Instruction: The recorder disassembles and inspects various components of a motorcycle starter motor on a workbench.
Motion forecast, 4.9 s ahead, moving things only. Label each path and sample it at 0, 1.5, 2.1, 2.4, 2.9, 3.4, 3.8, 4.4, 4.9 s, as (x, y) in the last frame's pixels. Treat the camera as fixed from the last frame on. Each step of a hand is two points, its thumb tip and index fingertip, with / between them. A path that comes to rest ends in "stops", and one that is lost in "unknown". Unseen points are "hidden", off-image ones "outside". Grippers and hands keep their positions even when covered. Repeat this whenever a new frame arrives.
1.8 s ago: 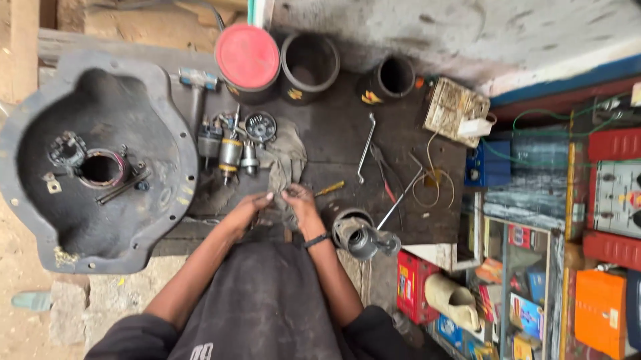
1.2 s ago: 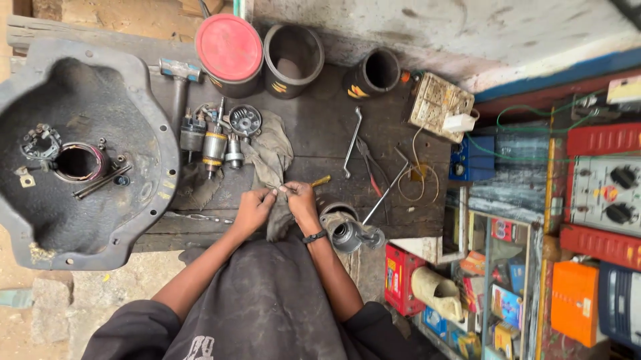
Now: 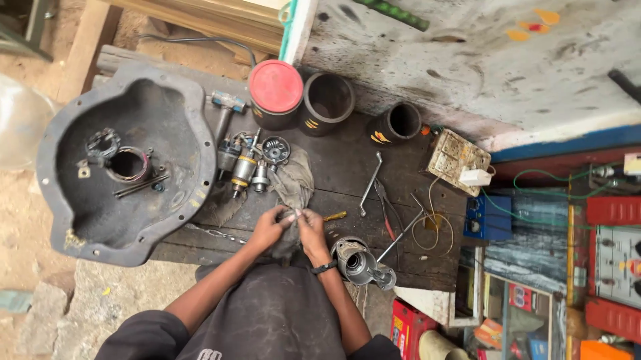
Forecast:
small metal ring: (296, 213) hidden hidden (286, 219) hidden hidden hidden (296, 207) (275, 191)
left hand: (293, 217)/(289, 211) (287, 220)/(280, 221) (277, 226)/(280, 213) (284, 220)/(281, 211) (278, 217)/(276, 212) (275, 210)/(278, 211) (289, 234)/(278, 235) (294, 209)/(289, 202) (273, 192)/(275, 195)
right hand: (297, 211)/(291, 214) (302, 206)/(297, 216) (295, 215)/(293, 213) (293, 214)/(291, 216) (295, 211)/(286, 212) (294, 210)/(290, 209) (305, 210)/(295, 208) (302, 208)/(296, 208) (305, 205)/(301, 205)

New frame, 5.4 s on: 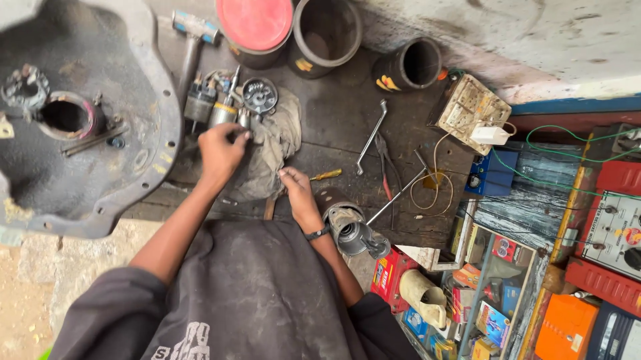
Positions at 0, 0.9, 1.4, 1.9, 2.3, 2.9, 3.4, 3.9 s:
grey cloth rag: (272, 145) (265, 154) (260, 159) (260, 158) (256, 144) (262, 139) (261, 146) (260, 163)
small blue bushing cap: (117, 142) (122, 162) (126, 177) (230, 177) (236, 173) (236, 174) (237, 176) (245, 179)
left hand: (246, 132)/(240, 124) (113, 147)/(100, 147) (147, 176)/(131, 153) (233, 183)/(237, 161) (235, 168)/(244, 164) (240, 164)/(246, 166) (235, 179)/(243, 169) (241, 183)/(251, 172)
right hand: (282, 172)/(277, 176) (285, 181)/(277, 172) (271, 196)/(262, 179) (263, 190)/(259, 177) (238, 195)/(241, 173) (254, 194)/(244, 175) (241, 218)/(240, 195) (282, 216)/(252, 195)

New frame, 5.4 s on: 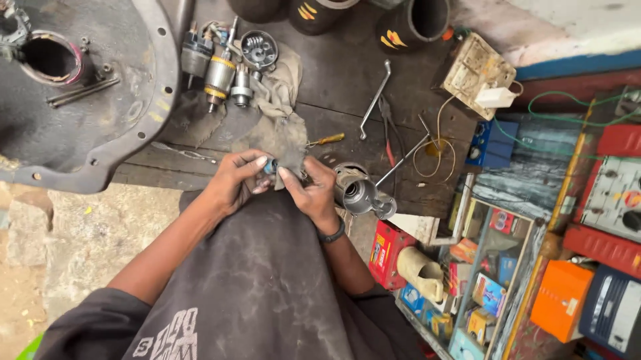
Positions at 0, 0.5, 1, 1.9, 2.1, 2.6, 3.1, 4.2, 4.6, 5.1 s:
grey cloth rag: (279, 118) (271, 114) (269, 111) (275, 83) (287, 75) (300, 94) (289, 105) (276, 125) (278, 116) (279, 111)
small blue bushing cap: (269, 166) (265, 167) (268, 165) (293, 157) (300, 155) (283, 107) (272, 124) (255, 168) (262, 167) (275, 164)
left hand: (262, 154)/(272, 158) (263, 152)/(264, 168) (268, 152)/(266, 162) (282, 167)/(311, 147) (280, 154)/(308, 142) (280, 116)/(286, 96) (267, 132)/(270, 116) (242, 166)/(257, 158) (248, 155)/(261, 170) (270, 148)/(277, 166)
right hand: (283, 170)/(291, 166) (279, 179)/(278, 166) (285, 193)/(272, 173) (336, 209)/(299, 163) (339, 197)/(308, 171) (347, 180)/(338, 132) (302, 147)/(305, 140) (294, 176)/(289, 174) (296, 168)/(288, 155) (289, 168)/(289, 159)

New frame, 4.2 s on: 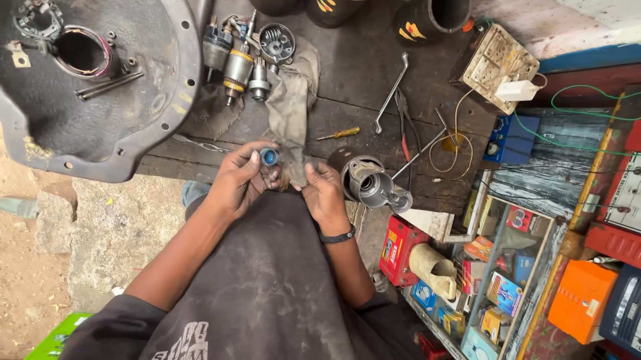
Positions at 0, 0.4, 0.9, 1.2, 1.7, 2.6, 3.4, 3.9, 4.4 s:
grey cloth rag: (290, 115) (294, 104) (294, 100) (296, 104) (294, 96) (294, 96) (289, 109) (284, 101) (292, 91)
small blue bushing cap: (269, 157) (276, 157) (290, 154) (296, 164) (298, 157) (300, 145) (258, 132) (237, 149) (234, 157)
left hand: (257, 154)/(272, 147) (263, 144)/(275, 160) (285, 137)/(291, 156) (296, 155)/(299, 167) (292, 157)/(290, 157) (293, 136)/(304, 143) (249, 123)/(261, 129) (227, 137)/(238, 146) (227, 147)/(236, 157)
right hand: (308, 167)/(302, 165) (311, 157)/(303, 145) (303, 158)/(304, 149) (300, 162)/(298, 151) (292, 157)/(292, 144) (327, 138)/(308, 142) (324, 142)/(314, 147) (266, 121)/(280, 120) (266, 122)/(275, 114)

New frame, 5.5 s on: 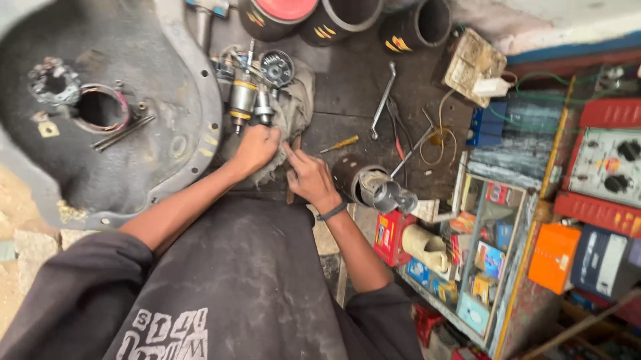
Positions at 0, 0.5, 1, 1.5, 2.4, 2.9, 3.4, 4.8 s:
grey cloth rag: (288, 115) (294, 105) (298, 105) (287, 106) (290, 116) (285, 120) (286, 119) (290, 102)
small blue bushing cap: hidden hidden hidden hidden (263, 147) (245, 131) (257, 124) hidden
left hand: (279, 128)/(273, 141) (289, 131)/(287, 137) (286, 126)/(286, 127) (277, 137)/(265, 143) (261, 153)/(265, 138) (232, 126)/(252, 131) (243, 116)/(265, 125) (272, 128)/(262, 140)
right hand: (293, 173)/(286, 144) (287, 170)/(286, 144) (301, 170)/(299, 169) (296, 181)/(283, 139) (293, 160)/(290, 166) (294, 148)/(301, 148) (294, 132)/(303, 121) (273, 139)/(283, 137)

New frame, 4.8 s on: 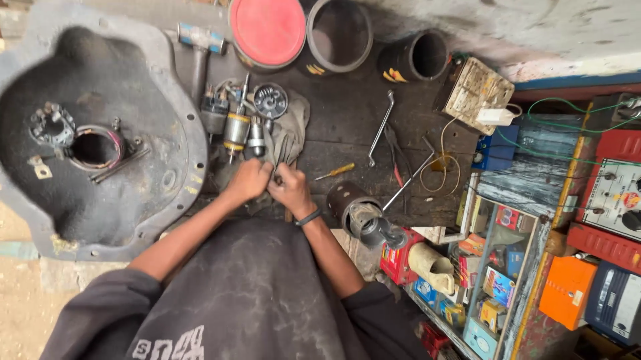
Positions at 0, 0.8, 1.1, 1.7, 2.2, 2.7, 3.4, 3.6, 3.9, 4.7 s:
grey cloth rag: (285, 140) (288, 142) (282, 173) (281, 160) (282, 165) (282, 165) (264, 185) (270, 184) stops
small blue bushing cap: hidden hidden (251, 182) (259, 201) (249, 172) (238, 142) (258, 149) (264, 151) (273, 154) (273, 154)
pair of long bolts: (119, 166) (119, 166) (119, 166) (119, 166) (119, 166) (119, 166) (125, 194) (161, 199) (241, 205) hidden
left hand: (268, 164)/(259, 175) (275, 169)/(265, 181) (244, 155)/(250, 174) (255, 164)/(252, 193) (258, 204)/(256, 180) (152, 235)/(142, 220) (116, 227)/(112, 226) (147, 232)/(144, 228) (238, 220)/(239, 230) (204, 207)/(214, 214)
right hand: (268, 179)/(277, 177) (279, 185)/(286, 181) (302, 186)/(300, 180) (297, 186)/(294, 180) (254, 222)/(252, 195) (262, 119)/(266, 104) (286, 196)/(293, 192) (307, 187)/(303, 180) (303, 197)/(313, 187) (280, 210)/(279, 217)

